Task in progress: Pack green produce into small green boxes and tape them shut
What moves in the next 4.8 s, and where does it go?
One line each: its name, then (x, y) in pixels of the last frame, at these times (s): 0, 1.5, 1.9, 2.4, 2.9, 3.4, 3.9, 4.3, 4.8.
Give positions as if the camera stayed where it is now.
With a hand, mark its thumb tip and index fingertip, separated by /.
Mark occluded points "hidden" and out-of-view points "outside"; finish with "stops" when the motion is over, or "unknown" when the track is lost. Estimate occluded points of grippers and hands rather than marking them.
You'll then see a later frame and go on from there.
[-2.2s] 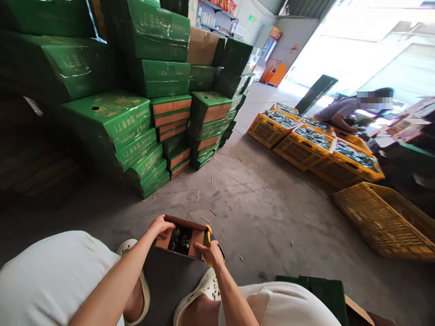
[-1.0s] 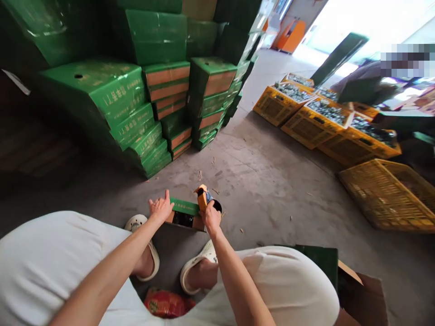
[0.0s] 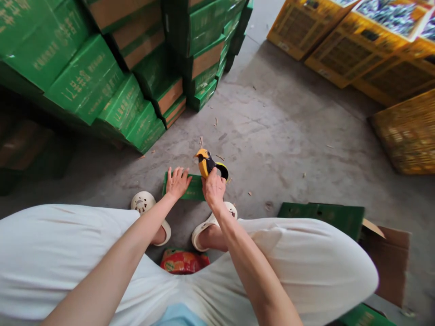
yellow tape dispenser: (209, 167) hidden (187, 183) (185, 183) (184, 183) (183, 184) (182, 184) (187, 186) (181, 184)
left hand: (191, 177)/(188, 169) (197, 198)/(186, 178) (173, 181)/(165, 170) (164, 170)/(167, 175) (171, 178)/(172, 180) (172, 184)/(173, 183) (174, 180)/(174, 182) (152, 177)/(156, 178) (151, 178)/(156, 178)

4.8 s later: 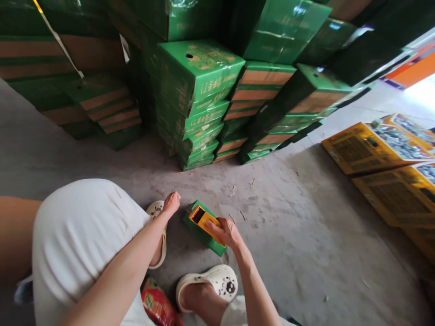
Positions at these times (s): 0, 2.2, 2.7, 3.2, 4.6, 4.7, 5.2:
yellow tape dispenser: (208, 225) (210, 224) (208, 225) (215, 231) (250, 267) (248, 269) (247, 265)
left hand: (178, 196)/(181, 199) (192, 229)/(201, 202) (192, 229)/(201, 202) (192, 227)/(201, 201) (201, 246)/(217, 220) stops
right hand: (207, 223)/(217, 232) (227, 250)/(225, 250) (235, 235)/(233, 239) (212, 230)/(222, 233) (239, 263)/(249, 269) (241, 266)/(249, 273) (238, 262)/(247, 270)

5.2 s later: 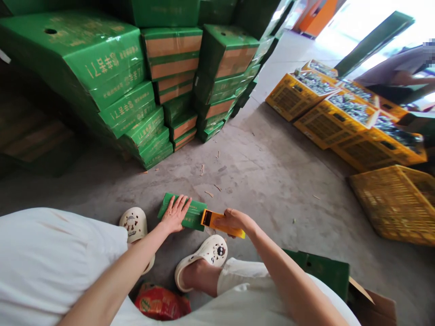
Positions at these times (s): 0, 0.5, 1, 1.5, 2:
small green cardboard box: (183, 212) (181, 213) (183, 213) (183, 213) (193, 212)
yellow tape dispenser: (223, 224) (224, 223) (245, 230) (222, 221) (241, 206)
left hand: (183, 226)/(190, 199) (195, 227)/(205, 204) (193, 227)/(205, 204) (186, 230)/(201, 204) (195, 209)/(187, 193)
right hand: (215, 225)/(224, 228) (215, 224)/(224, 229) (242, 232)/(249, 234) (218, 220)/(222, 220) (235, 205)/(246, 209)

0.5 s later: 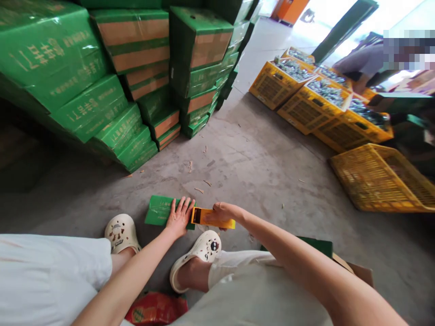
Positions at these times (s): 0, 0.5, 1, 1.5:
small green cardboard box: (170, 213) (172, 213) (172, 213) (182, 211)
yellow tape dispenser: (213, 218) (234, 222) (212, 216) (227, 200)
left hand: (186, 226)/(194, 201) (184, 226)/(194, 201) (177, 230)/(190, 202) (183, 208)/(175, 192)
right hand: (204, 221)/(214, 225) (232, 225)/(239, 225) (208, 216)/(212, 215) (220, 199)/(232, 202)

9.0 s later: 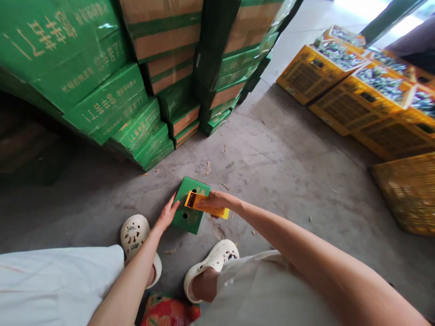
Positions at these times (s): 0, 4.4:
small green cardboard box: (190, 206) outside
left hand: (177, 201)/(176, 193) outside

